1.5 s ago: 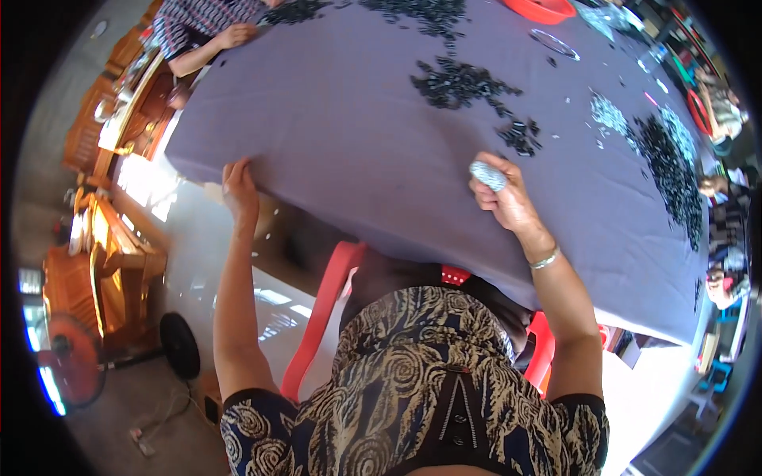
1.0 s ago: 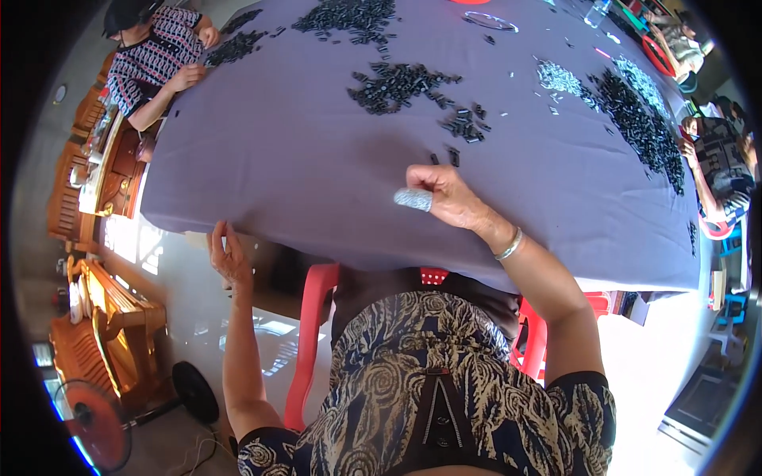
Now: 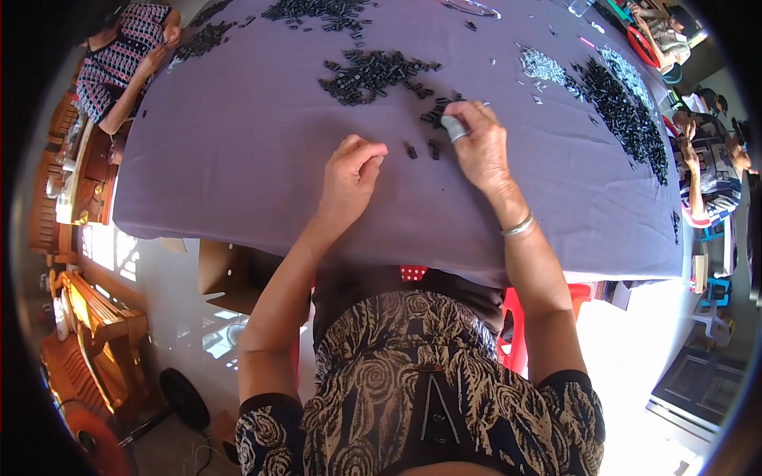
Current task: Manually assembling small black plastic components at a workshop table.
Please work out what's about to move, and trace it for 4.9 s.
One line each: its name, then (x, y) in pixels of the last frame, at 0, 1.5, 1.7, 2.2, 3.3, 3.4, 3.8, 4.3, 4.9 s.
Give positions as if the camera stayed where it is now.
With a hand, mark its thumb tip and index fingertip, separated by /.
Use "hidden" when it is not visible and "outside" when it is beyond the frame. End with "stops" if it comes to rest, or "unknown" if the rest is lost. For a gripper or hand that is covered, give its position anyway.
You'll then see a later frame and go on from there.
small black plastic component: hidden (389, 149) (389, 149) (390, 153) (402, 158) (401, 157) (403, 157) (398, 161) (389, 159)
left hand: (378, 157)/(384, 149) (384, 163)/(390, 156) (384, 163)/(390, 156) (380, 161)/(385, 153) (403, 168)/(402, 150) (401, 167)/(401, 150) (395, 166)/(398, 154) (395, 170)/(399, 153) (388, 167)/(390, 153)
right hand: (450, 122)/(449, 116) (448, 124)/(442, 111) (451, 122)/(449, 112) (441, 156)/(442, 149) (413, 164)/(409, 157) (414, 162)/(408, 155) (412, 166)/(409, 156) (406, 166)/(405, 160) (503, 110)/(489, 96)

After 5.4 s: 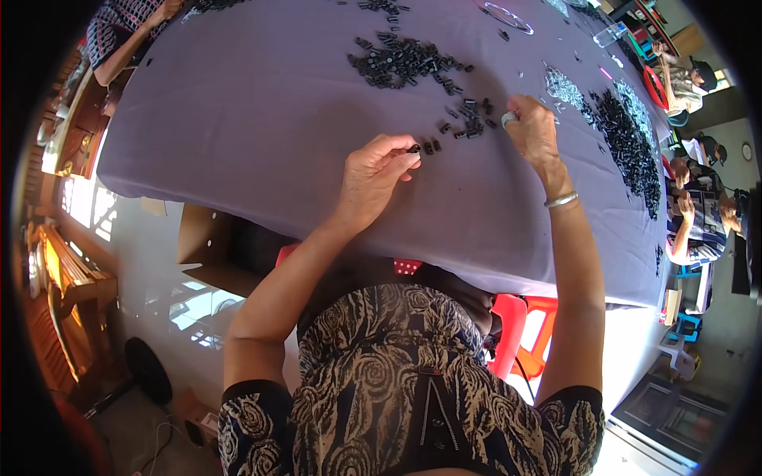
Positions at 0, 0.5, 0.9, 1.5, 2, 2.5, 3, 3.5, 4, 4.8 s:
right hand: (512, 115)/(511, 109) (437, 139)/(436, 133) (427, 148)/(424, 139) (452, 142)/(450, 134) (444, 154)/(437, 140) (445, 135)/(438, 135) (440, 147)/(434, 145) (440, 151)/(436, 149) (432, 145)/(429, 142) (427, 150)/(431, 147)

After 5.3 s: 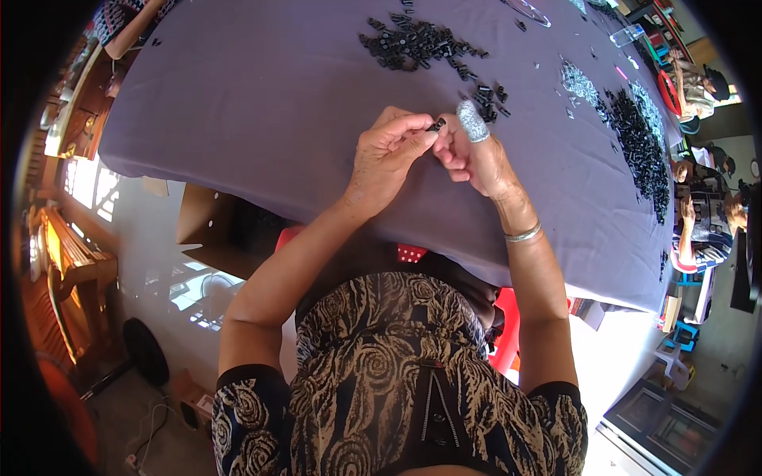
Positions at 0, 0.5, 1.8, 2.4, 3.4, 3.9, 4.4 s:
small black plastic component: (435, 125) hidden (401, 115) hidden (353, 109) stops
small black plastic component: hidden hidden hidden hidden (427, 135) (417, 129) (404, 122)
left hand: (431, 136)/(436, 123) (436, 160)/(446, 126) (400, 126)/(400, 113) (357, 111)/(357, 91) (424, 144)/(426, 126) (418, 135)/(420, 129) (402, 128)/(407, 119)
right hand: (469, 102)/(448, 148) (434, 138)/(429, 158) (466, 104)/(461, 124) (494, 135)/(492, 125) (435, 146)/(434, 135) (494, 107)/(495, 102) (506, 101)/(509, 98)

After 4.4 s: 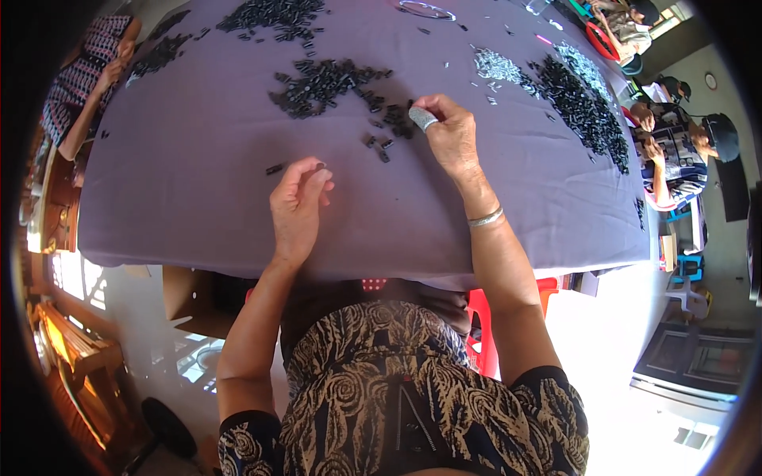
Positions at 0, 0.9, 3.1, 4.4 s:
small black plastic component: (321, 167) (334, 169) (336, 166) (344, 170)
left hand: (321, 173)/(323, 163) (336, 176)/(336, 165) (338, 173)/(339, 163) (347, 177)/(348, 166)
right hand: (417, 111)/(420, 107) (440, 93)/(438, 85) (402, 131)/(406, 126) (349, 161)/(350, 159)

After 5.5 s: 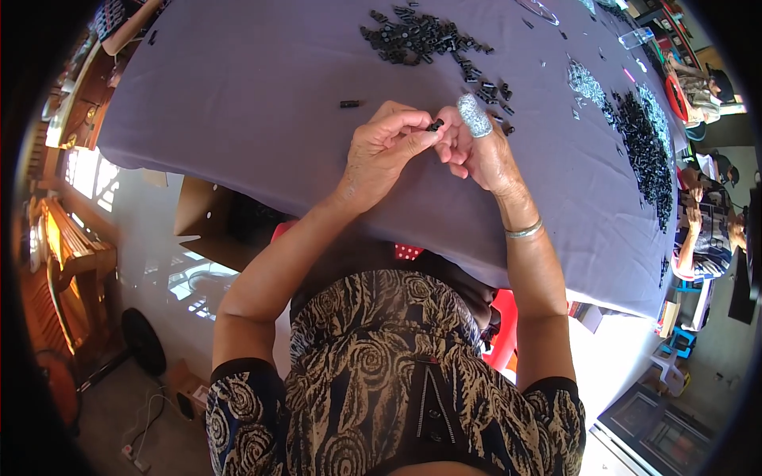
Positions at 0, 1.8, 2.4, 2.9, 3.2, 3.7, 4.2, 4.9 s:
right hand: (467, 96)/(437, 133) (436, 119)/(423, 161) (446, 109)/(438, 155) (443, 111)/(440, 128) (432, 127)/(438, 130) (465, 102)/(444, 140) (442, 120)/(448, 158) (422, 130)/(422, 170)

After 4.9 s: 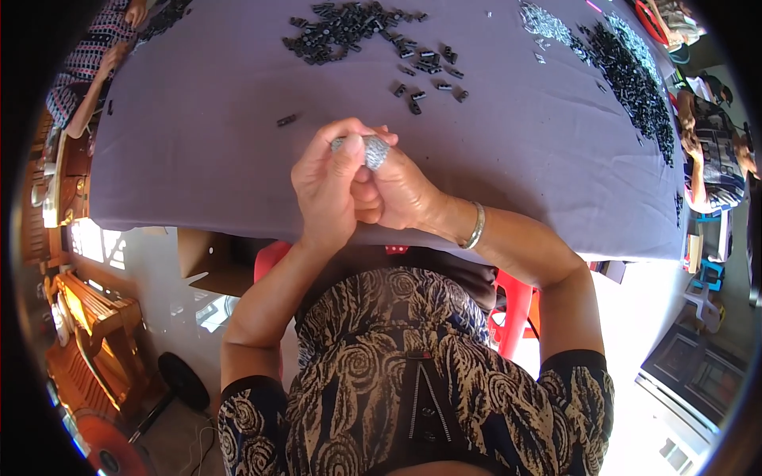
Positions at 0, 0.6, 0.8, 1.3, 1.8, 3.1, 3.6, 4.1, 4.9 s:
bunch of small silver metal parts: hidden hidden hidden hidden hidden hidden hidden (542, 25) (535, 90)
left hand: (355, 139)/(369, 130) (366, 138)/(364, 120) (364, 135)/(364, 117) (364, 138)/(366, 122) (363, 138)/(380, 136) (288, 119)/(288, 106) (272, 129)/(275, 102) (283, 122)/(282, 107) (294, 118)/(291, 107)
right hand: (351, 130)/(366, 169) (372, 96)/(380, 145) (379, 87)/(381, 144) (370, 100)/(382, 147) (357, 132)/(346, 158) (477, 39)/(484, 39) (506, 35)/(513, 33) (545, 31)/(546, 13) (478, 119)/(505, 88)

